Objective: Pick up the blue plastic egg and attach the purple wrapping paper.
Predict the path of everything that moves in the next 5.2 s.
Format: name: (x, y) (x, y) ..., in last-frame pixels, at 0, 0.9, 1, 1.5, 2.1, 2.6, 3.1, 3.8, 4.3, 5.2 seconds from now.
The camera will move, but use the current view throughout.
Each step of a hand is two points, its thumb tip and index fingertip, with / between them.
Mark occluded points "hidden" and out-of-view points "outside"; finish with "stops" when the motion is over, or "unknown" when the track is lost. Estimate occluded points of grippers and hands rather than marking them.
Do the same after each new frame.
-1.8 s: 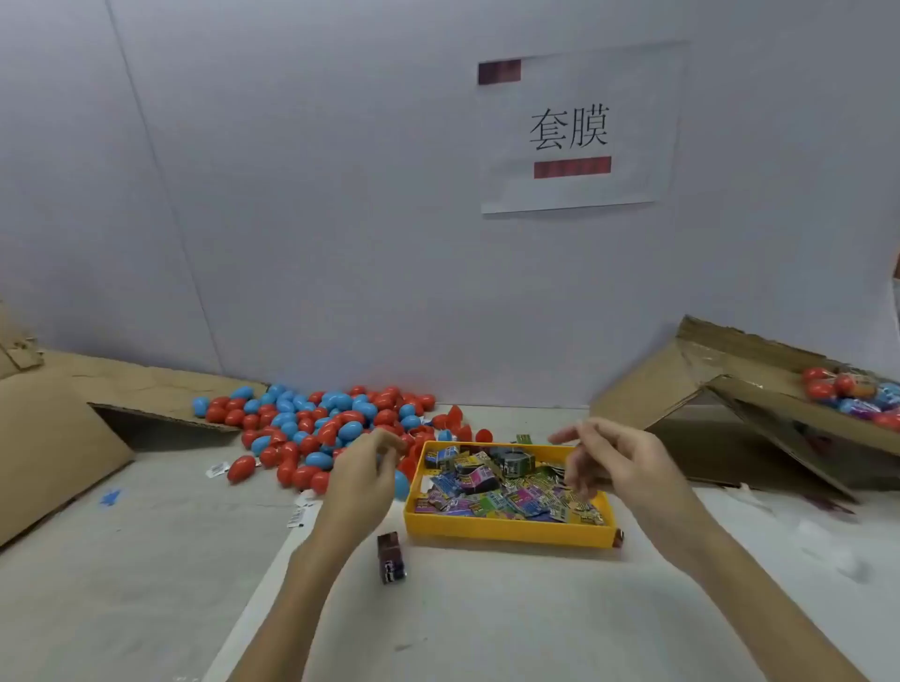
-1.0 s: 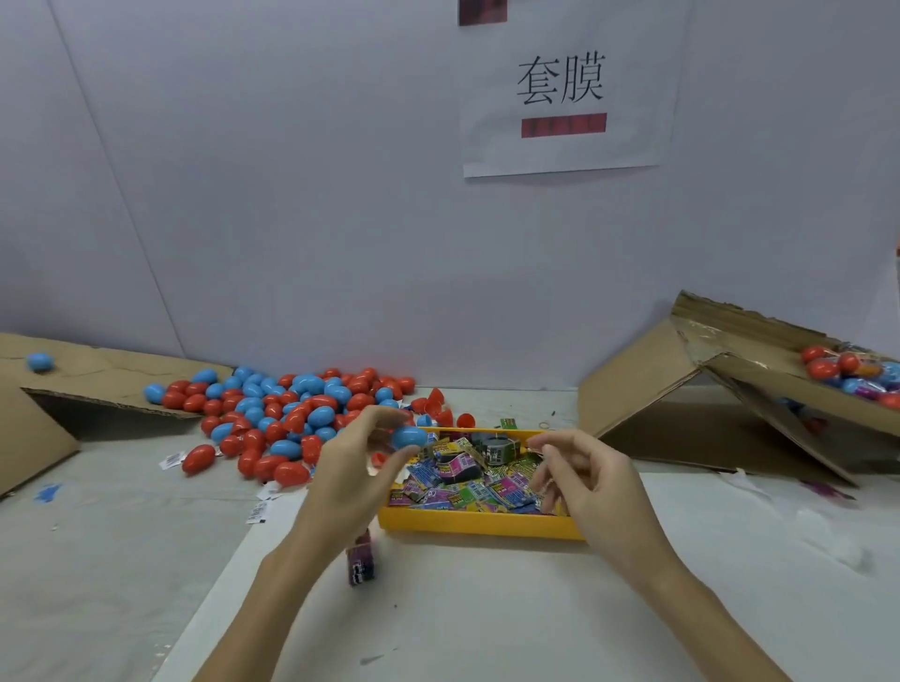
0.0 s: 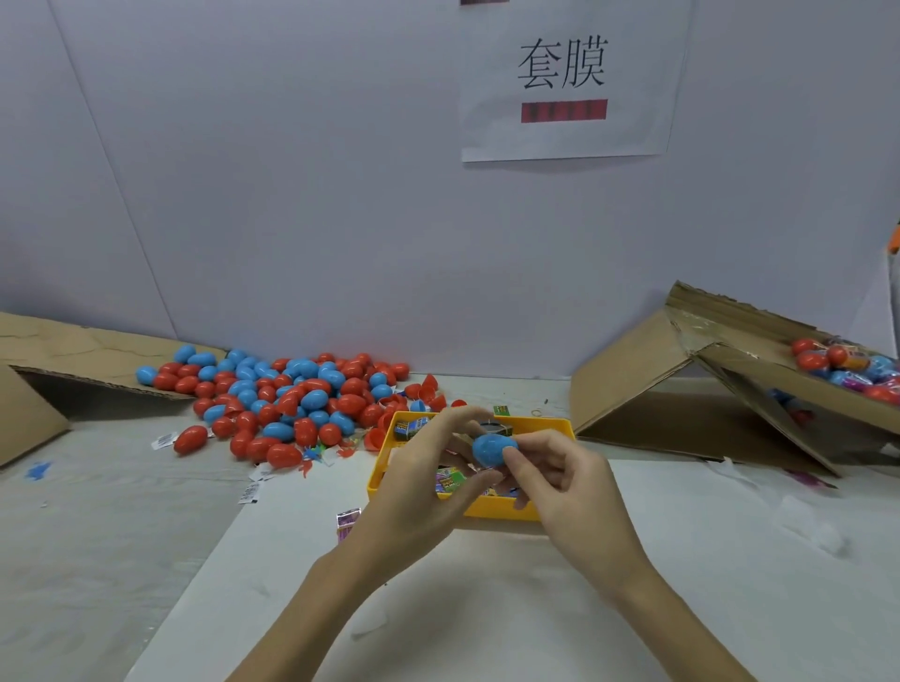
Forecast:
blue plastic egg: (492, 450) (438, 435) (440, 435) (449, 446) (440, 455) (449, 459) (477, 453) (476, 450) (481, 453) (483, 447)
purple wrapper sleeve: hidden (497, 467) (496, 467) (520, 443) (491, 454) (486, 449) (510, 454) (511, 454) (501, 448) (500, 444)
left hand: (496, 470)/(495, 415) (433, 432)/(438, 413) (434, 433)/(440, 414) (452, 445)/(454, 428) (483, 446)/(478, 452) (484, 453)/(481, 454) (486, 470)/(479, 437) (479, 462)/(478, 426) (487, 470)/(480, 436) (480, 455)/(481, 427)
right hand: (509, 456)/(503, 445) (486, 468)/(498, 457) (487, 470)/(497, 459) (520, 436)/(516, 436) (491, 464)/(487, 438) (492, 458)/(489, 454) (516, 441)/(510, 449) (517, 441)/(507, 453) (505, 450)/(500, 444) (508, 445)/(503, 434)

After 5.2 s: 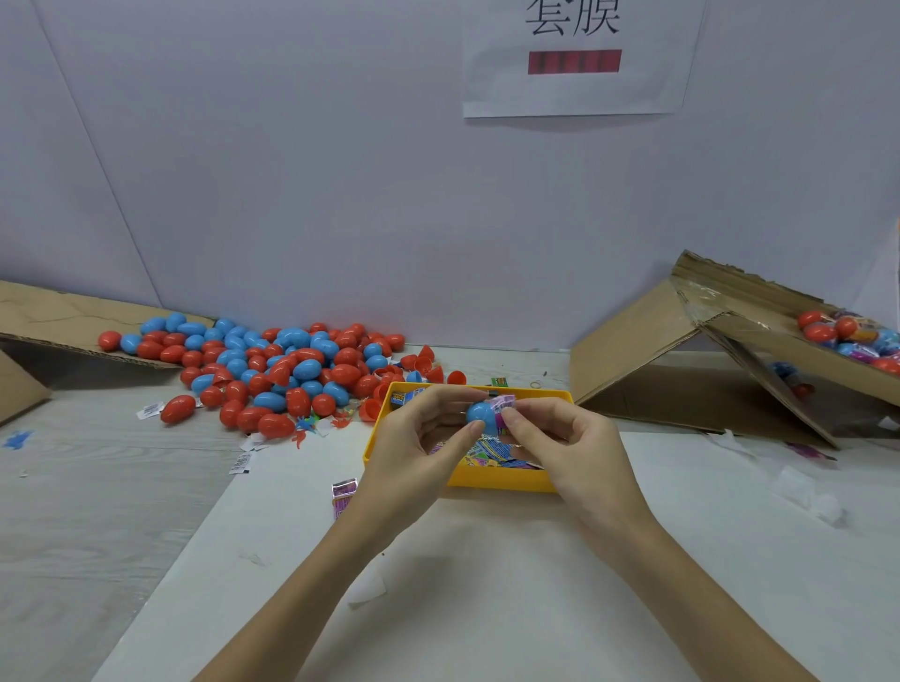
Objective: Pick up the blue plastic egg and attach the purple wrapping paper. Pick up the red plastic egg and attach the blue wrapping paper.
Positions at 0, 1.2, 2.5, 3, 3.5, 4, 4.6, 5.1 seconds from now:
blue plastic egg: (485, 416) (490, 410) (495, 429) (494, 434) (479, 422) (487, 410) (672, 278) (800, 322)
purple wrapper sleeve: (502, 413) (498, 424) (506, 427) (505, 434) (489, 420) (495, 408) (678, 274) hidden
left hand: (482, 425)/(483, 396) (482, 417)/(492, 381) (486, 446)/(490, 408) (483, 459)/(491, 418) (499, 434)/(486, 395) (493, 432)/(487, 384) (454, 397)/(467, 379) (354, 398)/(361, 387)
right hand: (511, 414)/(505, 403) (498, 410)/(473, 410) (478, 436)/(497, 413) (476, 440)/(502, 429) (500, 414)/(484, 413) (503, 411)/(483, 413) (657, 288)/(630, 276) (552, 392)/(525, 393)

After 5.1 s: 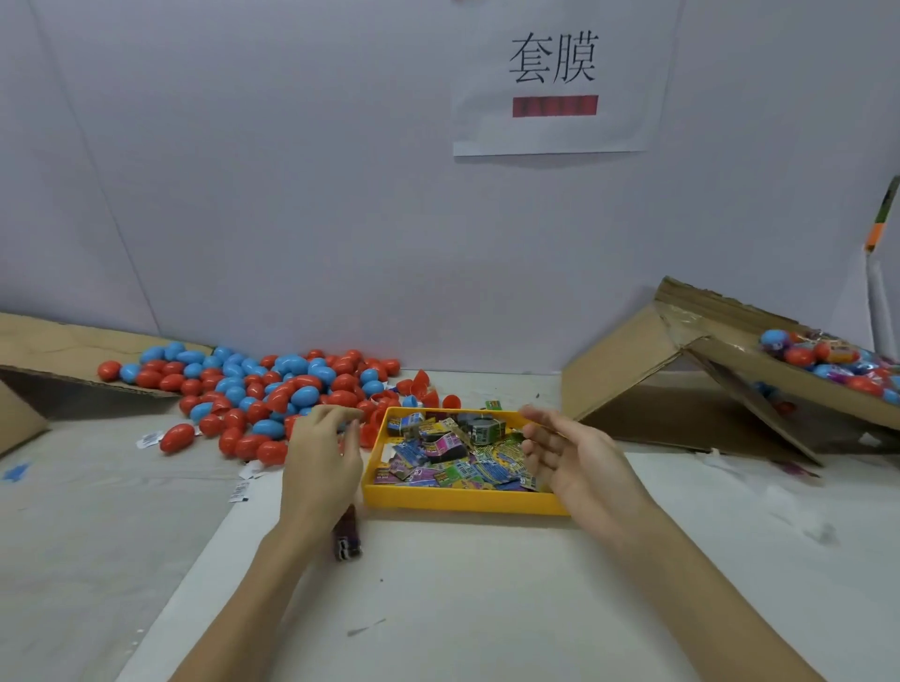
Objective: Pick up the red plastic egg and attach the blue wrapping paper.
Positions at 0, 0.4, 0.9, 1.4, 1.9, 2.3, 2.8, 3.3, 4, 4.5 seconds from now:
red plastic egg: hidden hidden hidden hidden (474, 450) (478, 448) (429, 428) (440, 435) (449, 449) (432, 448)
blue wrapper sleeve: hidden hidden hidden hidden hidden hidden (503, 464) (507, 455) (476, 437) (475, 430)
left hand: (351, 424)/(358, 413) (331, 442)/(334, 420) (323, 435)/(322, 431) (427, 444)/(427, 421) (488, 467)/(482, 430) (484, 459)/(486, 415) (433, 426)/(431, 408) (445, 433)/(445, 413) (442, 427)/(464, 434) (468, 438)/(462, 437)
right hand: (542, 415)/(517, 417) (545, 418)/(519, 420) (545, 420)/(517, 423) (534, 423)/(509, 426) (494, 442)/(486, 430) (498, 438)/(487, 443) (489, 454)/(507, 458) (517, 444)/(507, 445) (491, 442)/(477, 422) (487, 437)/(483, 393)

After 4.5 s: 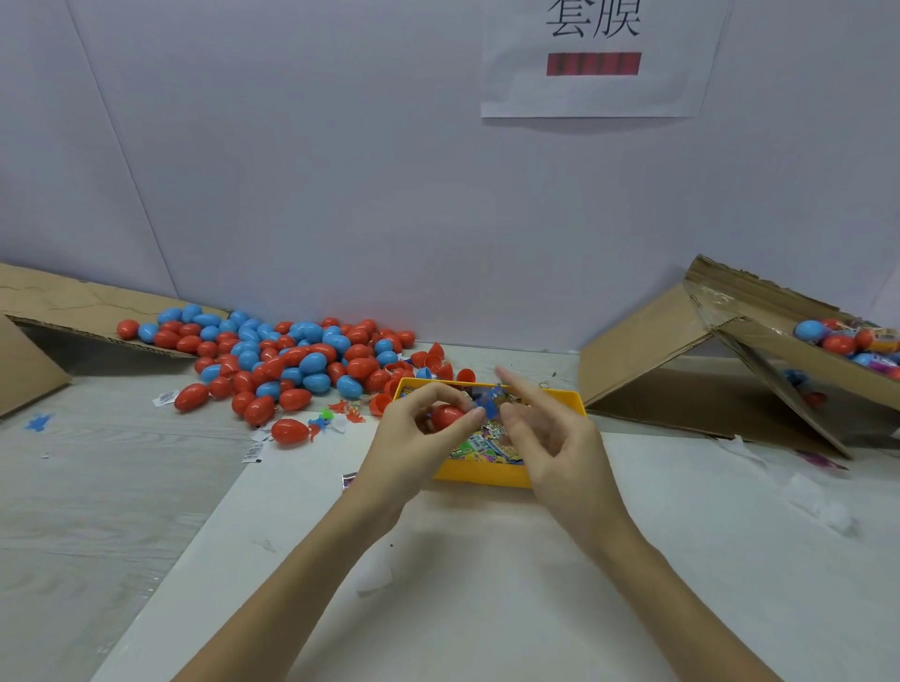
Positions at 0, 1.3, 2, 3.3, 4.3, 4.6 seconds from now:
red plastic egg: (447, 418) (488, 418) (485, 411) (492, 403) (503, 420) (507, 423)
blue wrapper sleeve: (492, 402) (511, 414) (502, 401) (503, 420) (506, 430) (508, 426)
left hand: (485, 409)/(478, 409) (492, 428)/(487, 396) (486, 408)/(491, 390) (491, 410)/(505, 374) (483, 415)/(501, 392) (492, 413)/(505, 392)
right hand: (505, 410)/(502, 365) (513, 410)/(506, 407) (505, 416)/(506, 391) (502, 405)/(488, 402) (504, 408)/(476, 420) (508, 401)/(484, 406)

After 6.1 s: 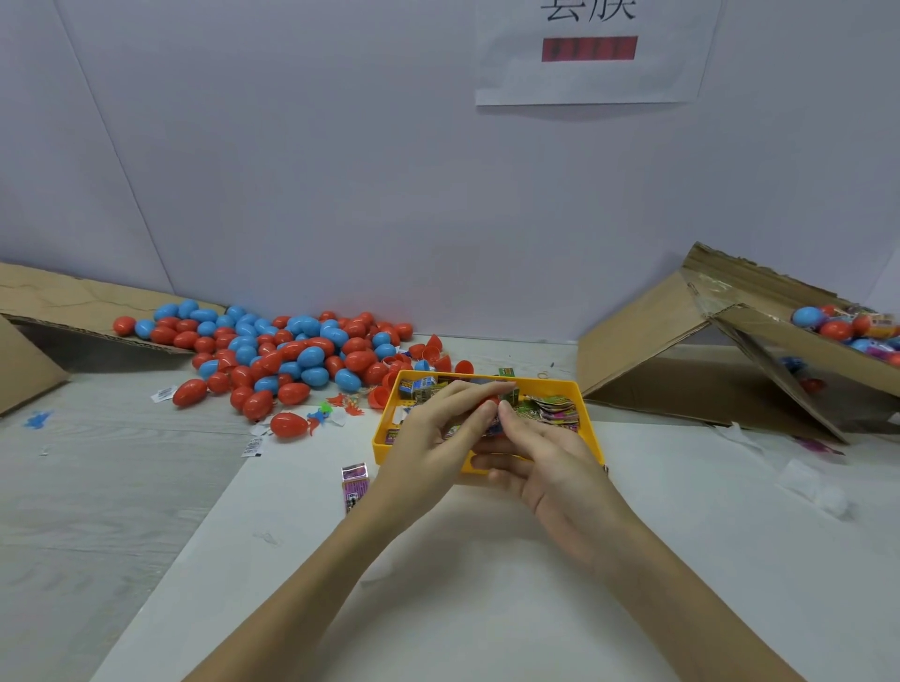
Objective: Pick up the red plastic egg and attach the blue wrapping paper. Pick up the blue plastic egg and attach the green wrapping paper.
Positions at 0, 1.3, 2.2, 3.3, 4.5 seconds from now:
blue plastic egg: (347, 380) (347, 380) (352, 382) (494, 411) (460, 396)
left hand: (489, 408)/(510, 385) (370, 406)/(381, 376) (369, 387)/(363, 364) (492, 425)/(487, 391) (469, 406)/(473, 379)
right hand: (499, 400)/(472, 419) (568, 378)/(538, 382) (568, 379)/(538, 384) (505, 403)/(504, 397) (509, 434)/(518, 425)

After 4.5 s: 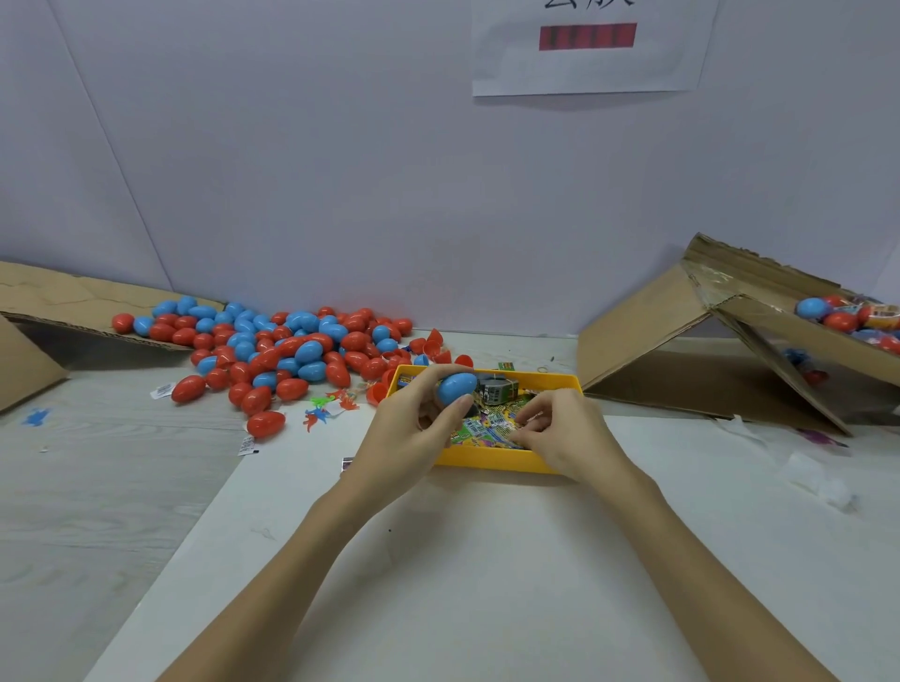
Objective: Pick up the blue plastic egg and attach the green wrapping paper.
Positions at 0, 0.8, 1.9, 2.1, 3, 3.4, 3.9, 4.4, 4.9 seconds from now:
blue plastic egg: (456, 388) (451, 402) (442, 404) (455, 405) (484, 403) (482, 405) (482, 405) (484, 398) (489, 389)
green wrapper sleeve: (517, 426) (503, 404) (485, 401) (508, 402) (517, 403) (509, 405) (497, 398) stops
left hand: (467, 399)/(471, 373) (473, 404)/(487, 398) (471, 401)/(475, 398) (469, 399)/(489, 389) (487, 414)/(483, 388) (484, 409)/(487, 384) (487, 411)/(487, 379) (498, 416)/(490, 372) (468, 387)/(481, 355)
right hand: (509, 428)/(517, 419) (514, 403)/(515, 399) (489, 410)/(488, 395) (509, 395)/(512, 406) (522, 386)/(519, 400) (515, 391)/(508, 398) (503, 400)/(502, 385) (502, 399)/(497, 387) (503, 391)/(486, 388)

